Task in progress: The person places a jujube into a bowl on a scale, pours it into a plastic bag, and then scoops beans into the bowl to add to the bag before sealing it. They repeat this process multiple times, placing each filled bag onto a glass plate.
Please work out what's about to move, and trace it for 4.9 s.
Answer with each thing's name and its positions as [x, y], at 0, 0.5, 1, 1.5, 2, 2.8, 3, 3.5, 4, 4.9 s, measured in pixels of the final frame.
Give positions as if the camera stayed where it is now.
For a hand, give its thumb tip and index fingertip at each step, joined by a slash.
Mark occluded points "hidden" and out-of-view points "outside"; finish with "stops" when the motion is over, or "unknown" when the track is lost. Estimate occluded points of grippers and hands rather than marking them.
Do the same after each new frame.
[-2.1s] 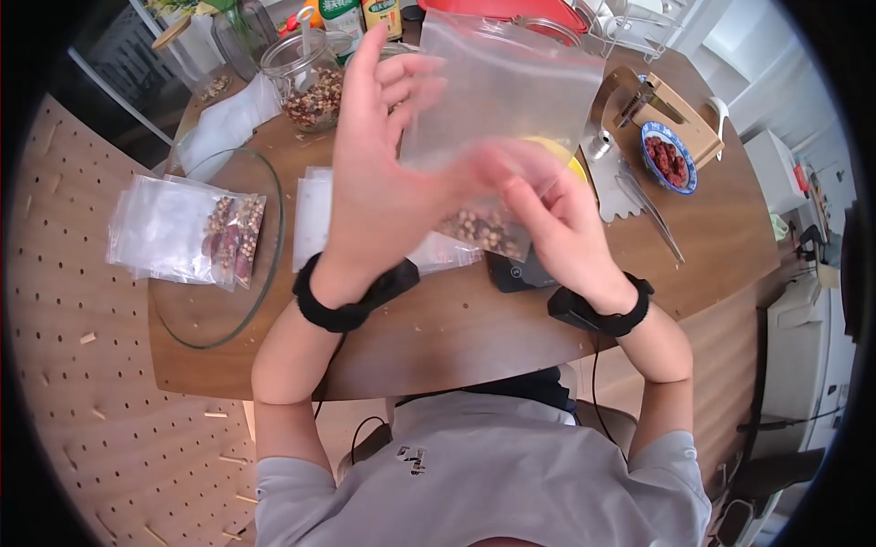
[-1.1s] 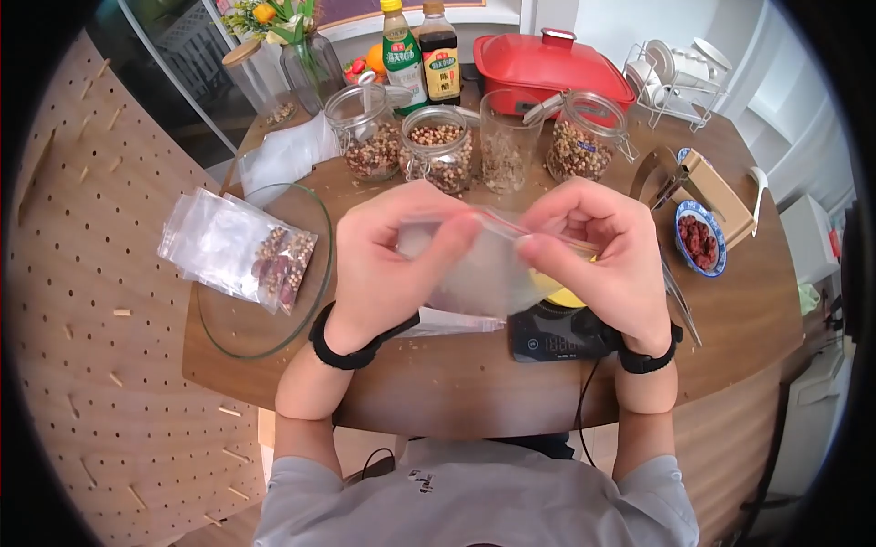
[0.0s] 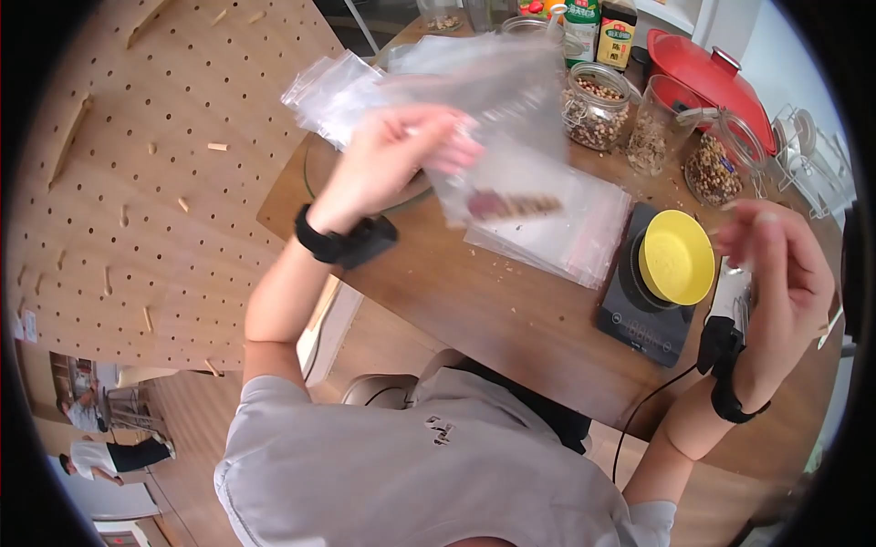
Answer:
clear zip bag filled with beans and jujube: [498, 148] [374, 117] stops
red jujube: hidden hidden hidden hidden hidden hidden hidden [779, 302] [757, 282] [757, 268]
left hand: [448, 119]/[468, 124] [328, 89]/[332, 93] [395, 130]/[400, 89] [410, 138]/[403, 101] [405, 125]/[397, 90] [492, 285]/[504, 253] [538, 265]/[553, 233] [644, 277]/[677, 252] [721, 251]/[742, 234] [778, 255]/[811, 275]
right hand: [767, 211]/[744, 202] [749, 217]/[731, 209] [751, 227]/[729, 217] [755, 238]/[736, 224] [780, 363]/[740, 348] [659, 417]/[649, 431] [737, 398]/[730, 401] [774, 309]/[782, 317] [752, 287]/[759, 281] [747, 258]/[757, 258]

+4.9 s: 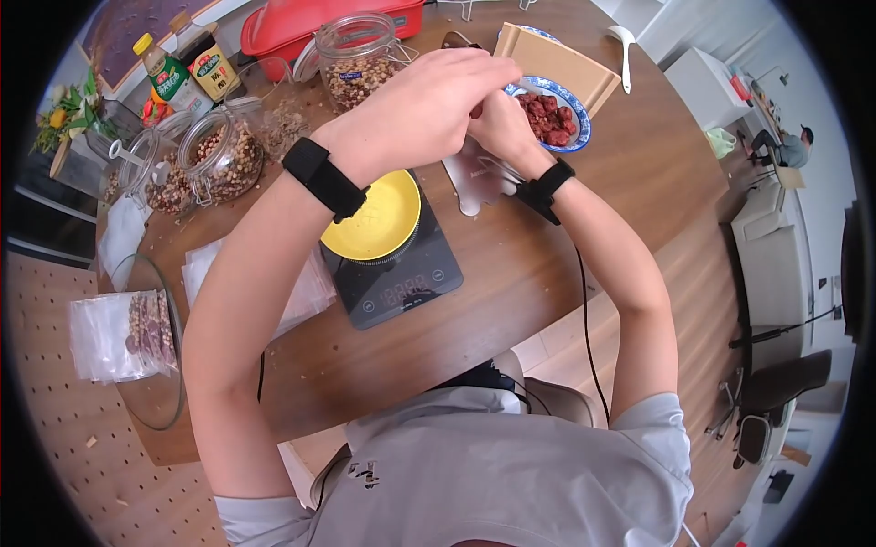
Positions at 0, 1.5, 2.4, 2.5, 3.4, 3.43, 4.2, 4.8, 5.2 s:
clear zip bag with red seal: hidden hidden [242, 285] [242, 285] [294, 297] [297, 296] [308, 295] [315, 287] [295, 315]
red jujube: [476, 111] [366, 236] stops
left hand: [453, 98]/[518, 69] [293, 290]/[271, 206] [297, 311]/[274, 196] [295, 318]/[264, 195] [303, 369]/[257, 201] [303, 373]/[255, 201] [275, 354]/[252, 218] [250, 349]/[243, 233] [289, 378]/[265, 254]
right hand: [455, 116]/[468, 104] [430, 227]/[443, 226] [385, 374]/[385, 348] [372, 363]/[358, 332] [326, 346]/[294, 325] [324, 345]/[294, 321] [352, 360]/[281, 315] [383, 382]/[311, 350] [334, 403]/[280, 365]

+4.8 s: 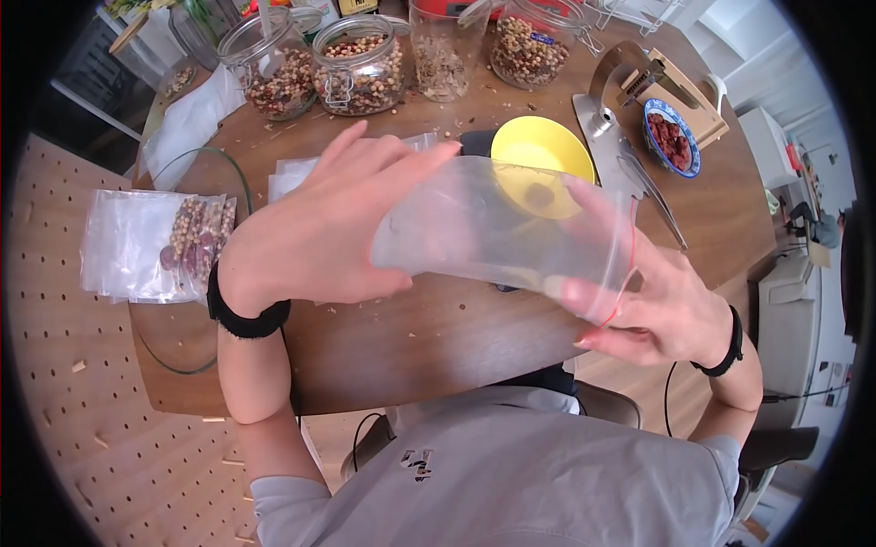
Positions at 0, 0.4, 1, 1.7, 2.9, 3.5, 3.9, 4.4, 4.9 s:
clear zip bag with red seal: [500, 230] [472, 256] [434, 198] [448, 177] [439, 141] [452, 150] stops
yellow bowl: [542, 167] [542, 167] [542, 167] [527, 146] [538, 163] stops
long white plastic spoon: [266, 30] [266, 30] [266, 30] [266, 30] [266, 30] [266, 30] [274, 18] [288, 6] outside
left hand: [384, 288]/[447, 138] [458, 331]/[530, 166] [440, 234]/[447, 148] [464, 223]/[455, 117] [453, 194]/[440, 77] [463, 199]/[445, 92] [458, 195]/[437, 90] [459, 196]/[444, 88] [462, 200]/[446, 98]
right hand: [583, 344]/[552, 293] [521, 366]/[480, 310] [588, 227]/[595, 179] [562, 206]/[585, 170] [564, 205]/[578, 145] [279, 12]/outside outside/[267, 10] outside outside

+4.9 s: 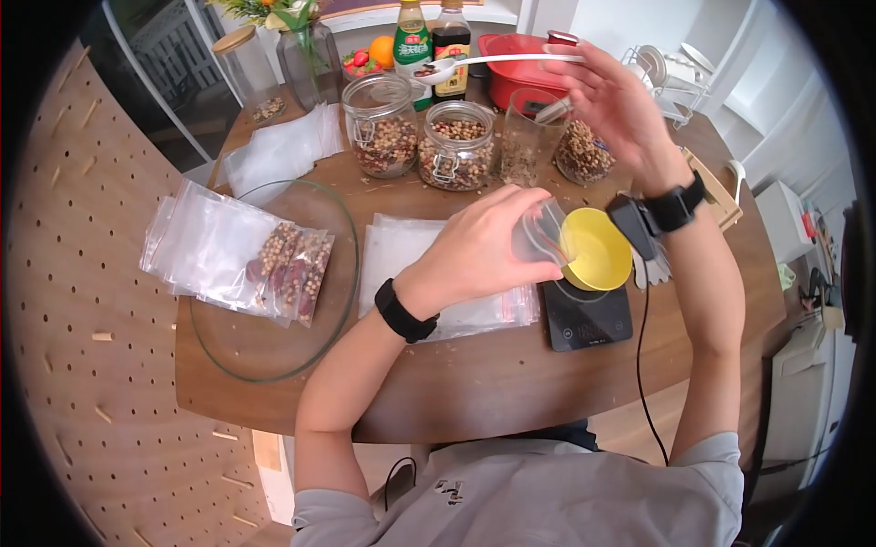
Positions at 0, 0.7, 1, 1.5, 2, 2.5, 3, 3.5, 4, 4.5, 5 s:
clear zip bag with red seal: [538, 235] [539, 241] [536, 241] [537, 242] [533, 238] [532, 246] [541, 250] [543, 250] [551, 265] [535, 240] [532, 226]
yellow bowl: [594, 249] [594, 249] [594, 249] [594, 249] [594, 249] [594, 249] [594, 249] [614, 235] [595, 218] [594, 200] [582, 199]
long white plastic spoon: [495, 59] [646, 267] [663, 223] [496, 124] stops
left hand: [549, 273]/[546, 197] [549, 271]/[553, 203] [545, 273]/[552, 202] [549, 274]/[555, 201] [545, 267]/[552, 199] [534, 272]/[554, 205] [546, 283]/[563, 208] [551, 287]/[558, 196] [556, 291]/[552, 175] [553, 269]/[538, 160] [552, 268]/[542, 162]
right hand: [587, 47]/[557, 49] [690, 290]/[677, 279] [703, 263]/[696, 252] [507, 124]/[501, 118] [642, 311]/[657, 306] [603, 383]/[621, 363] [606, 308]/[621, 274] [630, 282]/[653, 258] [608, 272]/[629, 235] [611, 269]/[620, 236] [617, 253]/[622, 264]

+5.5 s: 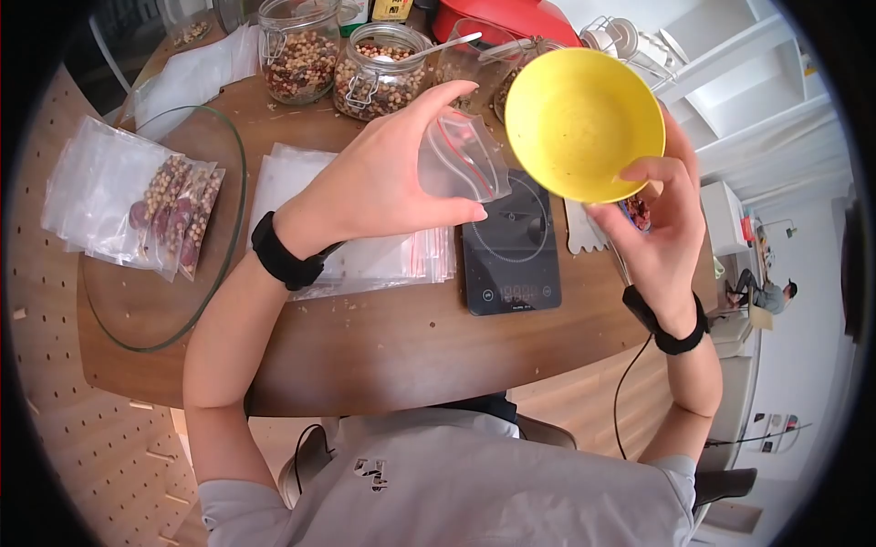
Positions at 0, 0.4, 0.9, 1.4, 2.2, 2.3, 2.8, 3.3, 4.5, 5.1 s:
clear zip bag with red seal: [456, 161] [456, 165] [458, 174] [461, 171] [461, 170] [462, 172] [458, 177] [450, 164] [440, 164] [465, 194]
yellow bowl: [584, 126] [528, 209] stops
long white plastic spoon: [438, 48] [438, 48] [438, 48] [441, 38] [550, 77] [583, 135] [611, 231] [568, 25] [468, 51] [468, 51]
left hand: [466, 210]/[477, 88] [469, 212]/[487, 97] [471, 220]/[488, 103] [470, 218]/[484, 101] [468, 220]/[486, 104] [466, 220]/[486, 106] [463, 223]/[491, 112] [467, 209]/[478, 87] [463, 194]/[472, 86] [462, 231]/[497, 129]
right hand: [591, 200]/[620, 176] [538, 260]/[554, 239] [499, 98]/[504, 62] [463, 17]/[445, 24] [650, 113]/[607, 96] [674, 176]/[636, 157] [648, 263]/[632, 257] [620, 2]/[610, 21] [540, 357]/[561, 332] [542, 270]/[566, 241]

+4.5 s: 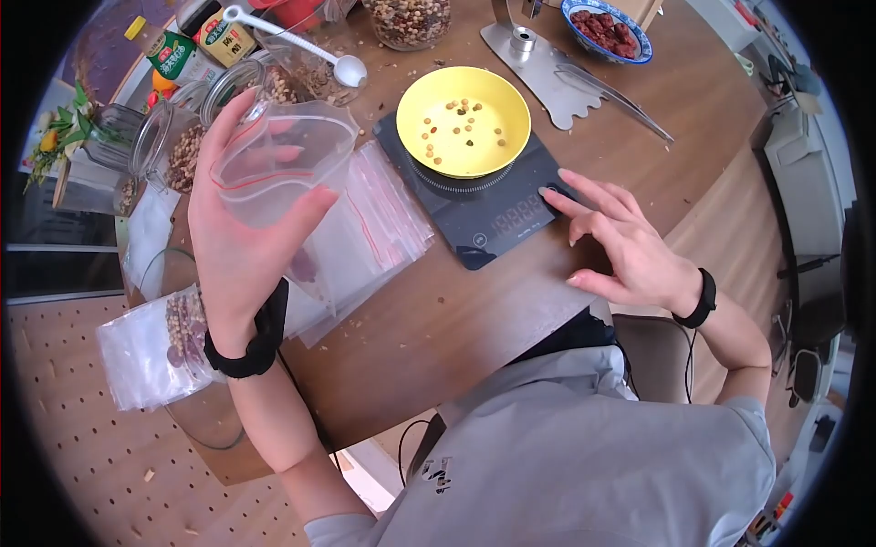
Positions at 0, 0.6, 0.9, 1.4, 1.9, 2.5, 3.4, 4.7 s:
clear zip bag with red seal: [283, 185] [339, 183] [357, 179] [316, 168] [296, 175] [221, 198] [169, 214] [178, 211]
yellow bowl: [463, 122] [463, 122] [489, 102] [332, 72] [331, 40] [459, 125] stops
red jujube: [302, 267] hidden hidden hidden hidden [258, 268] [213, 281] [224, 277]
long white plastic spoon: [296, 41] [296, 41] [296, 41] [296, 41] [296, 41] [296, 41] [290, 35] [320, 20]
left hand: [327, 190]/[256, 91] [371, 215]/[316, 97] [390, 219]/[324, 100] [366, 189]/[254, 98] [352, 187]/[231, 91] [234, 154]/[138, 126] [170, 168]/[99, 156] [180, 166]/[103, 152]
right hand: [573, 280]/[586, 239] [515, 181]/[522, 131] [530, 161]/[547, 116] [421, 130]/[331, 76] [438, 92]/[393, 58] [508, 172]/[505, 124] [232, 25]/[241, 23] outside

